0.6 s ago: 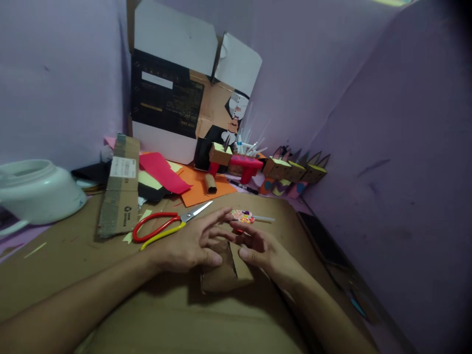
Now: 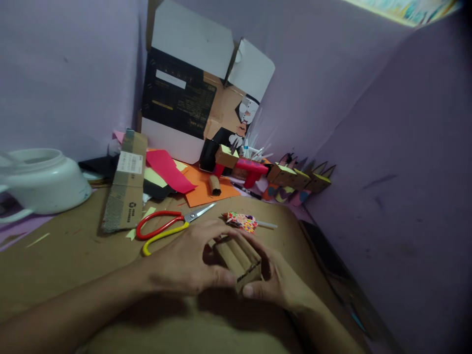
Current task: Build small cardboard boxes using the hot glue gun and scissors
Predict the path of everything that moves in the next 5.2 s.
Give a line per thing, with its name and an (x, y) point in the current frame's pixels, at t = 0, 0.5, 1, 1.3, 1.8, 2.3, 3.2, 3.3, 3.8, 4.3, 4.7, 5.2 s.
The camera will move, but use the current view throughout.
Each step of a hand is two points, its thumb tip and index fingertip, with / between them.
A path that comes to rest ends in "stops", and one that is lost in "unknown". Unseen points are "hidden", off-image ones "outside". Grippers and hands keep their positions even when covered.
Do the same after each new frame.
small brown cardboard box: (237, 263) (240, 248) (241, 249) (240, 250) (241, 249) (238, 247) (243, 251) (242, 250) (239, 241) (236, 238) (232, 244) (229, 247)
left hand: (232, 281)/(244, 239) (232, 275)/(238, 221) (226, 266)/(239, 222) (221, 264)/(238, 222) (226, 265)/(237, 223) (232, 264)/(238, 224) (235, 226)/(233, 229) (237, 231)/(232, 233) (234, 253)/(231, 244) (228, 258)/(221, 223) (228, 225)/(218, 229) (229, 230)/(229, 225)
right hand: (245, 296)/(232, 234) (237, 271)/(243, 223) (237, 268)/(244, 223) (236, 269)/(242, 224) (234, 272)/(243, 226) (240, 265)/(237, 224) (257, 265)/(243, 227) (257, 260)/(246, 222) (255, 251)/(245, 216) (234, 265)/(244, 216) (227, 269)/(241, 221) (221, 278)/(240, 224)

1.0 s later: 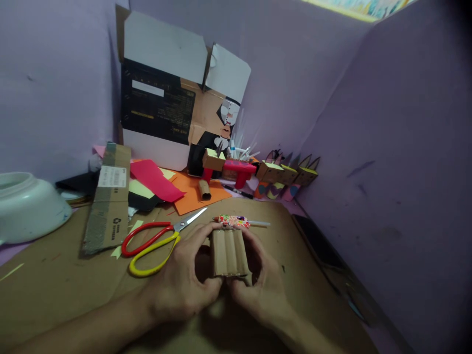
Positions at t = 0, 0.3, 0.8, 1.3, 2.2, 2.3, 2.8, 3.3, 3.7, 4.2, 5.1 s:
small brown cardboard box: (230, 255) (229, 255) (230, 254) (227, 253) (233, 256) (232, 256) (230, 245) (226, 244) (222, 250) (220, 253) (219, 253)
left hand: (216, 274)/(226, 227) (211, 273)/(225, 227) (217, 274)/(224, 228) (222, 272)/(225, 229) (221, 232)/(223, 234) (224, 236)/(222, 239) (225, 259)/(223, 250) (218, 265)/(211, 229) (214, 232)/(208, 236) (217, 236)/(219, 230) (215, 275)/(218, 220)
right hand: (228, 274)/(231, 228) (227, 276)/(229, 228) (224, 280)/(230, 230) (230, 272)/(224, 229) (249, 269)/(229, 232) (249, 263)/(232, 226) (248, 254)/(234, 219) (226, 271)/(234, 219) (220, 277)/(230, 224) (214, 287)/(230, 228) (204, 292)/(226, 226)

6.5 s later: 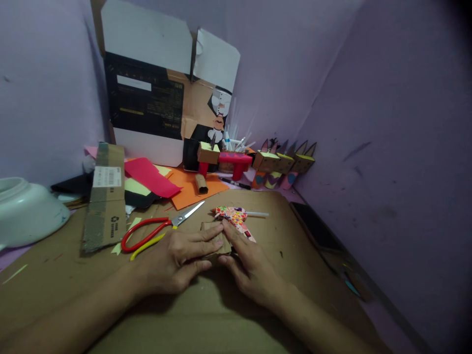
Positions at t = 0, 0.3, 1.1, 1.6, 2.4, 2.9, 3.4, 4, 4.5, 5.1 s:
left hand: (206, 261)/(227, 243) (206, 260)/(228, 244) (205, 259)/(229, 246) (204, 258)/(215, 254) (205, 258)/(212, 259) (205, 259)/(210, 257) (205, 260)/(207, 258) (202, 263)/(207, 259) (198, 258)/(214, 225) (203, 263)/(217, 225)
right hand: (223, 258)/(219, 221) (224, 257)/(219, 221) (225, 256)/(217, 228) (224, 256)/(218, 247) (225, 256)/(219, 248) (225, 256)/(219, 246) (224, 257)/(220, 246) (224, 258)/(220, 244) (222, 261)/(220, 245) (218, 263)/(224, 232)

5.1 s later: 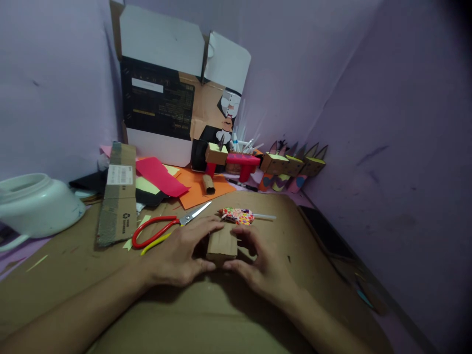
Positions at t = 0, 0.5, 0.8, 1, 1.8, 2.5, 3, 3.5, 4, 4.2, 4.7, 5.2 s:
small brown cardboard box: (222, 247) (222, 241) (225, 244) (224, 234) (232, 243) (232, 243) (227, 250) (230, 247) (233, 245) (233, 233) stops
left hand: (210, 263)/(226, 226) (218, 240)/(218, 215) (220, 256)/(220, 219) (219, 256)/(218, 213) (238, 276)/(236, 217) (229, 271)/(238, 216) (223, 256)/(227, 214) (225, 266)/(230, 224) (230, 271)/(228, 213) (230, 271)/(222, 206) (223, 260)/(223, 210) (220, 262)/(225, 213)
right hand: (225, 263)/(231, 233) (235, 267)/(237, 214) (235, 262)/(236, 215) (249, 236)/(238, 216) (230, 273)/(237, 214) (230, 266)/(234, 218) (228, 272)/(231, 227) (226, 267)/(233, 218) (241, 251)/(236, 214) (254, 235)/(238, 210) (243, 243)/(245, 217) (238, 254)/(247, 218)

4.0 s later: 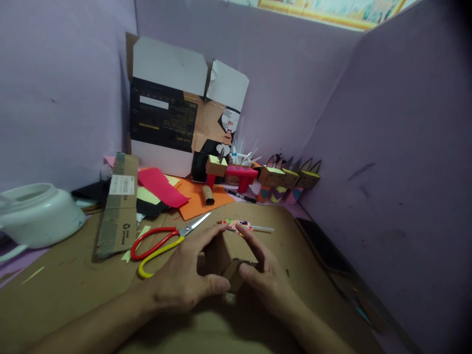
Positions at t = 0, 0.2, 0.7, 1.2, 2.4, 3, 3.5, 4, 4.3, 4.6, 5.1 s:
small brown cardboard box: (232, 258) (232, 246) (235, 247) (233, 248) (226, 271) (233, 258) (229, 251) (228, 253) (229, 257) (224, 255) (228, 257)
left hand: (229, 285)/(228, 226) (229, 284)/(222, 218) (222, 274)/(223, 222) (219, 276)/(224, 225) (226, 264)/(238, 234) (228, 256)/(214, 220) (231, 265)/(229, 236) (230, 267)/(230, 239) (233, 260)/(234, 241) (231, 264)/(231, 246) (231, 271)/(228, 252)
right hand: (240, 264)/(235, 226) (252, 248)/(236, 222) (242, 256)/(244, 229) (237, 267)/(246, 231) (227, 261)/(225, 236) (236, 254)/(238, 232) (245, 252)/(243, 241) (244, 253)/(244, 249) (247, 252)/(236, 245) (243, 255)/(233, 243) (237, 265)/(239, 259)

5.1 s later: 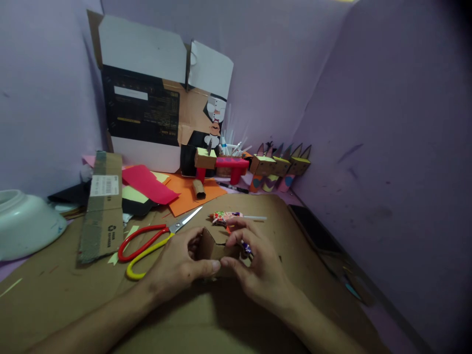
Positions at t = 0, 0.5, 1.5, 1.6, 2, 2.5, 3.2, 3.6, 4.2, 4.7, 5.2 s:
colorful patterned hot glue gun: (230, 217) (230, 217) (230, 217) (230, 217) (230, 217) (230, 217) (230, 217) (230, 217) (231, 222) (253, 228) (229, 260)
small brown cardboard box: (218, 251) (213, 244) (215, 244) (214, 244) (214, 242) (209, 247) (211, 249) (218, 259) (198, 244) (194, 239) (192, 239)
left hand: (221, 264)/(218, 245) (216, 269)/(213, 230) (220, 256)/(215, 227) (220, 255)/(215, 227) (216, 260)/(214, 230) (203, 271)/(204, 220) (209, 257)/(218, 218) (218, 269)/(226, 231) (197, 249)/(199, 214) (194, 247)/(198, 217) (191, 244)/(194, 214)
right hand: (227, 257)/(229, 252) (225, 258)/(220, 267) (232, 250)/(225, 242) (233, 249)/(223, 239) (230, 255)/(223, 244) (224, 257)/(222, 264) (227, 260)/(219, 270) (237, 280)/(229, 286) (228, 235)/(240, 239) (249, 258)/(251, 241) (239, 280)/(229, 262)

